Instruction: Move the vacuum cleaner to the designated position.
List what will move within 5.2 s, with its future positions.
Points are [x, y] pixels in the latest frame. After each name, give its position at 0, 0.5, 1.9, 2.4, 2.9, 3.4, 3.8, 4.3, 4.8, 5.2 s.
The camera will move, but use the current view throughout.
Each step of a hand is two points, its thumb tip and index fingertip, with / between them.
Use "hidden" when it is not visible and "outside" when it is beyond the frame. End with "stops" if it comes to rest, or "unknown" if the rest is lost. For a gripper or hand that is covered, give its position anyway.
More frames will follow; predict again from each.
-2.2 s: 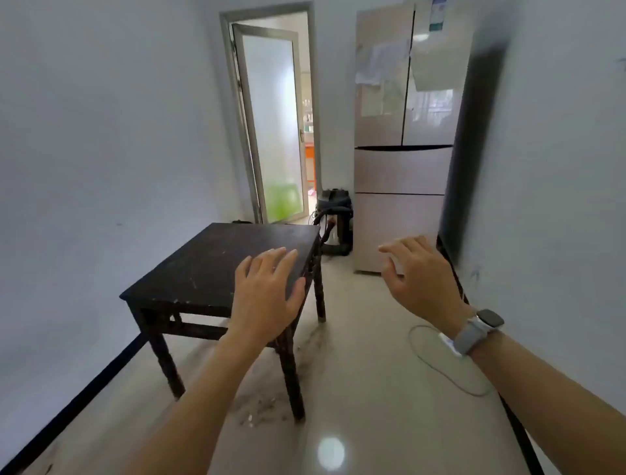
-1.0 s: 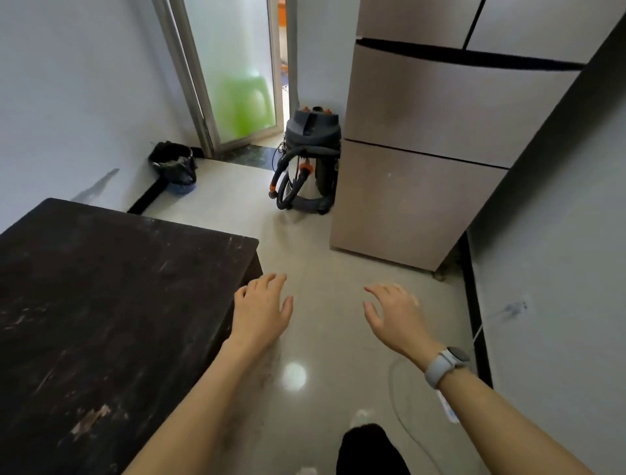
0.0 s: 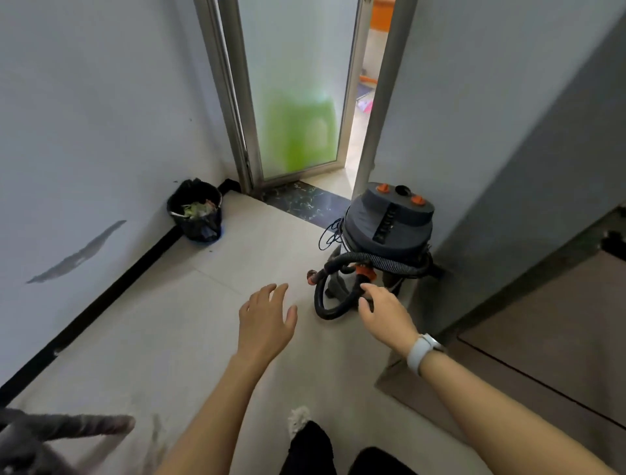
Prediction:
grey canister vacuum cleaner: [383, 240] [383, 240] [345, 276] [295, 314] [297, 361] [327, 410] [375, 469] outside outside outside
left hand: [293, 306]/[284, 285] [326, 192]/[324, 183] [329, 225]/[342, 225] [295, 262]/[314, 263] [326, 314]/[342, 328] [367, 375]/[399, 381] [416, 429]/[454, 433] outside outside outside
right hand: [361, 301]/[361, 285] [378, 215]/[382, 215] [335, 245]/[339, 261] [279, 281]/[275, 301] [293, 324]/[280, 337] [329, 381]/[316, 393] [380, 445]/[373, 472] outside outside outside

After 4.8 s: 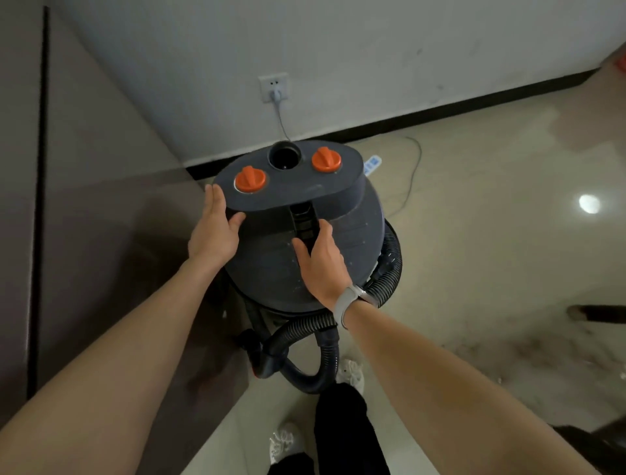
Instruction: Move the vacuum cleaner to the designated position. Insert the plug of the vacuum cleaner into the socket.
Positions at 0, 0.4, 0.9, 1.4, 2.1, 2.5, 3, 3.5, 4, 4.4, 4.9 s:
grey canister vacuum cleaner: [298, 230] [289, 180] [289, 144] [327, 146] [338, 147] [259, 278] stops
black power plug with cord: hidden hidden hidden hidden [426, 149] [412, 78] outside outside [550, 8] [492, 68] [408, 130]
left hand: [241, 210]/[214, 180] [232, 166]/[207, 140] [248, 143]/[214, 130] [311, 166]/[274, 149] [362, 170]/[338, 147] [351, 172]/[345, 170] outside [517, 16]/[498, 27] [555, 79]/[536, 92] [518, 126]/[504, 138] [432, 164]/[426, 169]
right hand: [294, 235]/[315, 216] [285, 183]/[304, 168] [297, 152]/[312, 131] [367, 156]/[365, 145] [412, 165]/[415, 166] [396, 91]/[401, 92] outside outside [540, 30]/[534, 41] [496, 73]/[502, 78] [409, 128]/[408, 129]

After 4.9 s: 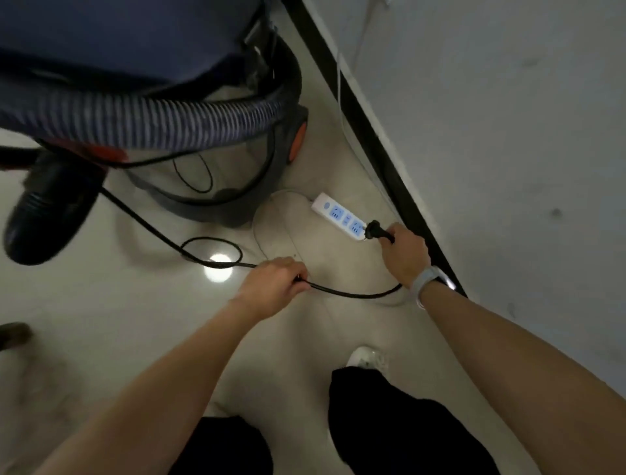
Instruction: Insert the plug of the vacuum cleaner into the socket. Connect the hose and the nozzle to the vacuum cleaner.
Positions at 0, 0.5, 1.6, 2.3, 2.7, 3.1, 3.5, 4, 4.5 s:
black power plug with cord: [375, 230] [361, 227] [362, 229] [355, 230] [353, 230] [352, 229] stops
black ribbed vacuum hose with nozzle: [166, 122] [166, 122] [166, 122] [166, 122] [166, 122] [166, 122] [166, 122] [166, 122] [57, 128]
left hand: [309, 282]/[303, 276] [321, 258]/[316, 259] [320, 269]/[319, 266] [310, 269]/[309, 268] [302, 267]/[300, 264] [285, 258]/[280, 232] [142, 245]/[139, 193] unknown
right hand: [384, 237]/[386, 239] [371, 225]/[369, 226] [369, 222]/[371, 221] [358, 224]/[363, 222] [355, 227]/[358, 224] [333, 228]/[341, 208] [263, 197]/[270, 169] outside outside

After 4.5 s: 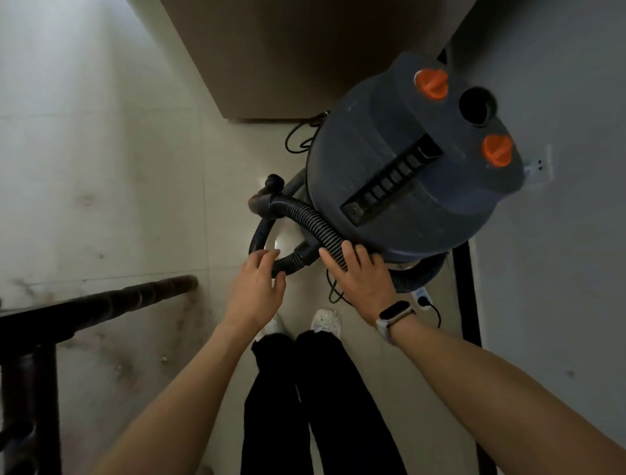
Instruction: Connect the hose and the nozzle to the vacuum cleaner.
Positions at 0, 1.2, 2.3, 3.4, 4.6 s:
black ribbed vacuum hose with nozzle: [321, 230] [312, 239] [409, 260] [278, 257] outside
left hand: [281, 273]/[275, 250] [274, 208]/[288, 215] [322, 248]/[315, 253] [234, 266]/[246, 207] outside
right hand: [347, 269]/[329, 251] [334, 262]/[343, 231] [478, 246]/[491, 252] [298, 314]/[265, 231] outside

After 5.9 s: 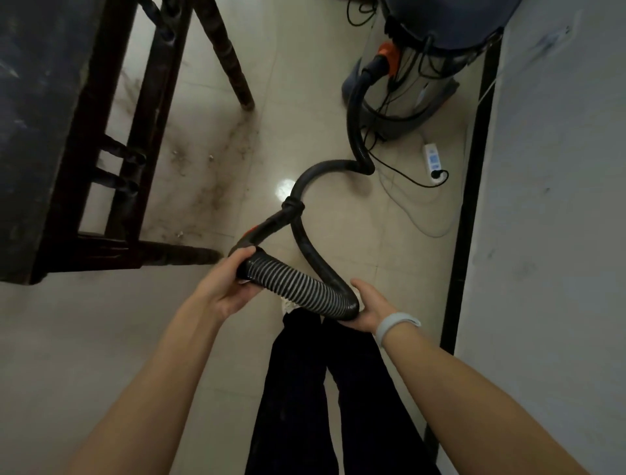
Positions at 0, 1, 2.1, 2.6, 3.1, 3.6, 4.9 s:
black ribbed vacuum hose with nozzle: [298, 286] [334, 225] [329, 199] [347, 143] outside hidden [277, 439]
left hand: [259, 251]/[260, 257] [313, 259]/[310, 240] [304, 240]/[290, 195] [296, 200]/[274, 161] [449, 2]/outside unknown
right hand: [342, 284]/[332, 294] [396, 205]/[382, 207] [376, 210]/[383, 191] [412, 207]/[437, 186] outside unknown

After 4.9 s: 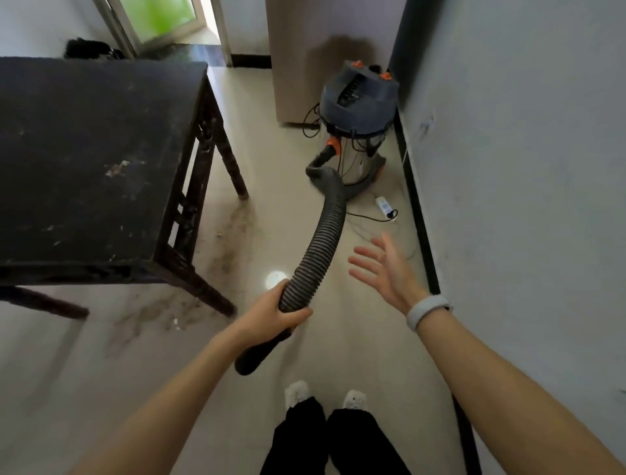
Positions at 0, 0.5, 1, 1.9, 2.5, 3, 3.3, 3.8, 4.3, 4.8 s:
black ribbed vacuum hose with nozzle: [318, 257] [333, 367] [339, 403] [310, 446] [276, 435] outside [252, 428] [237, 408] [227, 440] [225, 367]
left hand: [312, 309]/[306, 289] [334, 392]/[316, 373] [303, 466]/[301, 432] outside/[280, 447] [214, 409]/[217, 419] [247, 421]/[238, 412] [256, 447]/[254, 419] [222, 355]/[220, 365] [225, 374]/[221, 367] [240, 368]/[229, 348]
right hand: [374, 234]/[367, 241] [323, 332]/[335, 336] [360, 330]/[358, 341] [323, 426]/[327, 418] [294, 444]/[305, 423] [255, 364]/[262, 372] [222, 351]/[227, 359] [236, 434]/[241, 410] [239, 328]/[251, 345] [209, 316]/[221, 314]

